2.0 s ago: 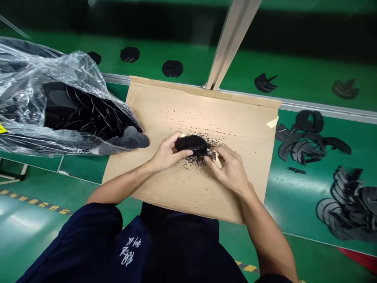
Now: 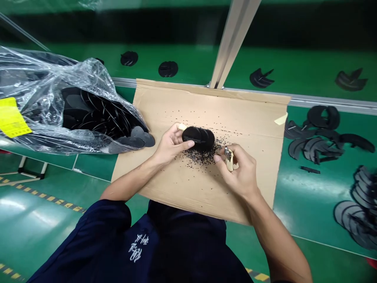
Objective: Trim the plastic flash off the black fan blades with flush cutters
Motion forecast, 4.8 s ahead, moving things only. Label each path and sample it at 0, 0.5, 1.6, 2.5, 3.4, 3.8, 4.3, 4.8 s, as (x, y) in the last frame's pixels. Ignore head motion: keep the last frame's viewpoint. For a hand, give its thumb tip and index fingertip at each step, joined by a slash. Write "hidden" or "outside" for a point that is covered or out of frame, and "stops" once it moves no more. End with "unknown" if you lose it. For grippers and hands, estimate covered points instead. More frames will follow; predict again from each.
flush cutters with yellow handles: (229, 158) (213, 157) (217, 159) (217, 147) (275, 153) (240, 157) (230, 142) (244, 143)
round black fan blade assembly: (198, 139) (200, 141) (192, 127) (180, 73) stops
black fan blade assembly: (262, 78) (262, 78) (262, 78) (262, 78) (251, 113) (218, 148) (211, 143) (220, 147)
black plastic disc: hidden hidden hidden hidden hidden hidden (160, 131) (191, 134)
left hand: (196, 143)/(188, 133) (199, 148)/(191, 139) (188, 131)/(182, 121) (180, 49)/(182, 53) (262, 110)/(258, 105) (186, 146)/(186, 139) (159, 133)/(158, 131) (191, 132)/(189, 130)
right hand: (213, 155)/(218, 153) (206, 158)/(209, 156) (206, 159)/(207, 153) (221, 149)/(220, 141) (267, 146)/(280, 132) (221, 152)/(225, 149) (212, 142)/(224, 150) (225, 143)/(235, 149)

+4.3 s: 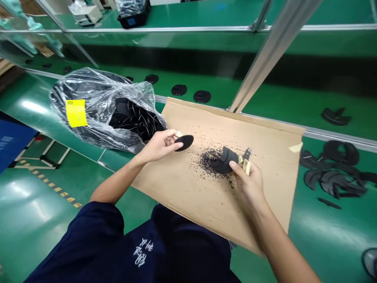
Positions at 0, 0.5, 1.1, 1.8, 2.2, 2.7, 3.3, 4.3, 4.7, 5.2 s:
flush cutters with yellow handles: (246, 161) (258, 165) (250, 166) (244, 169) (246, 168) (243, 170) (247, 178) (246, 183) (245, 179) (243, 177)
black fan blade assembly: (225, 160) (235, 165) (226, 165) (224, 165) (224, 165) (222, 164) (223, 171) stops
black plastic disc: (184, 142) (210, 149) (216, 158) (216, 161) (216, 162) (214, 163) (216, 170) stops
left hand: (183, 143)/(182, 142) (212, 147)/(209, 145) (215, 161)/(212, 144) (214, 164)/(212, 156) (214, 167)/(214, 157) (218, 171)/(220, 159) (221, 181)/(224, 166) (219, 180)/(221, 169) (219, 176)/(222, 165) (220, 176)/(220, 165)
right hand: (230, 159)/(239, 169) (241, 162)/(249, 170) (234, 165)/(237, 166) (231, 168)/(229, 163) (231, 164)/(231, 163) (228, 165)/(230, 165) (222, 175)/(233, 170) (219, 177)/(232, 172) (219, 175)/(231, 171) (218, 174)/(229, 170)

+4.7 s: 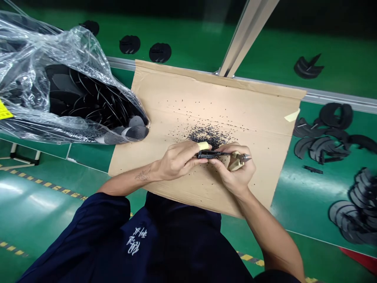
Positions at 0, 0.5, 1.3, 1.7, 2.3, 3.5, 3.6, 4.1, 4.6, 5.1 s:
flush cutters with yellow handles: (238, 161) (236, 158) (235, 156) (228, 153) (234, 153) (219, 157) (219, 158) (220, 159) (233, 152) (225, 154)
black fan blade assembly: (211, 155) (211, 154) (212, 153) (209, 153) (210, 152) (206, 140) (206, 141) (206, 142) (203, 143) (201, 144)
black plastic disc: (204, 154) (205, 153) (206, 153) (201, 155) (202, 153) (196, 140) (196, 140) (196, 141) stops
left hand: (208, 160)/(211, 147) (209, 161)/(209, 147) (211, 161)/(210, 146) (213, 163)/(212, 144) (210, 160)/(211, 148) (204, 149)/(200, 138) (204, 150)/(199, 138) (206, 153)/(198, 146) (205, 149)/(201, 136) (204, 151)/(207, 141)
right hand: (208, 159)/(223, 153) (207, 158)/(220, 151) (206, 159)/(220, 150) (206, 160)/(214, 148) (208, 159)/(217, 148) (211, 154)/(212, 155) (211, 154)/(212, 155) (209, 156)/(212, 160) (214, 150)/(218, 149) (217, 151)/(215, 146)

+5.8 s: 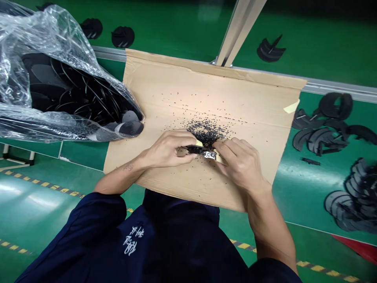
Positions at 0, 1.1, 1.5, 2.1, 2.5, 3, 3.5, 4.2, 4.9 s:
flush cutters with yellow handles: (212, 156) (217, 149) (225, 147) (218, 153) (243, 143) (243, 151) (234, 137) (230, 153) (237, 137)
black fan blade assembly: (193, 149) (188, 114) (186, 31) (170, 41) stops
black fan blade assembly: (270, 50) (270, 50) (270, 50) (280, 46) (301, 50) (224, 144) (211, 139) (206, 135) (218, 137)
black plastic disc: (187, 149) (180, 113) (181, 29) (165, 41) stops
black plastic disc: hidden hidden hidden hidden hidden hidden (157, 131) (186, 133) (189, 126)
left hand: (199, 154)/(203, 149) (189, 117)/(184, 108) (186, 10)/(179, 6) (287, 67)/(279, 69) (313, 41)/(327, 24) (192, 142)/(188, 137) (156, 129)/(155, 121) (198, 125)/(195, 127) (194, 128)/(189, 121)
right hand: (213, 150)/(210, 146) (220, 147)/(221, 148) (226, 145)/(222, 140) (222, 154)/(221, 151) (240, 140)/(238, 138) (221, 146)/(225, 141) (210, 137)/(216, 137) (220, 141)/(216, 135) (217, 135)/(218, 129)

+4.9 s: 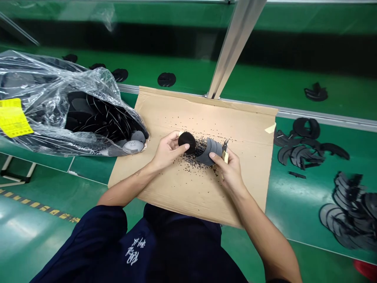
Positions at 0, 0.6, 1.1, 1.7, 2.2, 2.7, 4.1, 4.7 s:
flush cutters with yellow handles: (225, 153) (224, 153) (216, 160) (220, 158) (217, 169) (216, 169) (214, 170) (220, 170)
black fan blade assembly: (210, 153) (210, 153) (202, 155) (200, 157) (197, 163) (197, 163) (198, 163) (204, 150)
black plastic disc: (187, 143) (186, 147) (193, 153) (191, 156) (189, 162) (189, 161) (192, 161) (197, 148)
left hand: (191, 144)/(187, 139) (191, 146)/(188, 138) (196, 148)/(192, 141) (197, 153)/(197, 145) (200, 170)/(202, 156) (199, 168)/(204, 155) (199, 167)/(203, 154) (191, 154)/(195, 149)
right hand: (209, 150)/(210, 146) (208, 150)/(208, 146) (201, 155)/(201, 150) (202, 156)/(207, 152) (201, 164)/(203, 164) (200, 165)/(202, 165) (201, 164)/(201, 164) (198, 164)/(208, 156)

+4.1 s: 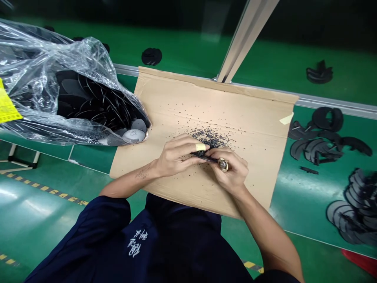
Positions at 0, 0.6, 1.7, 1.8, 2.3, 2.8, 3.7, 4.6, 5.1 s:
flush cutters with yellow handles: (223, 164) (230, 164) (231, 161) (228, 161) (238, 154) (216, 157) (213, 158) (208, 158) (209, 158)
black fan blade assembly: (205, 156) (212, 143) (207, 148) (205, 148) (201, 137) (204, 142) (203, 143) (192, 128) (194, 136)
black plastic disc: (199, 154) (204, 140) (200, 145) (200, 146) (191, 136) (194, 141) (193, 143) (186, 123) (186, 133)
left hand: (207, 162)/(213, 147) (198, 146)/(202, 141) (204, 153)/(207, 141) (206, 154)/(207, 142) (201, 142)/(196, 138) (203, 149)/(194, 145) (203, 151)/(194, 148) (193, 130)/(190, 115) (196, 137)/(189, 128)
right hand: (208, 157)/(209, 157) (206, 157)/(217, 149) (216, 152)/(217, 153) (212, 154)/(216, 154) (222, 145)/(222, 146) (208, 152)/(209, 154) (202, 154)/(204, 156) (197, 160)/(200, 149) (198, 157)/(200, 154)

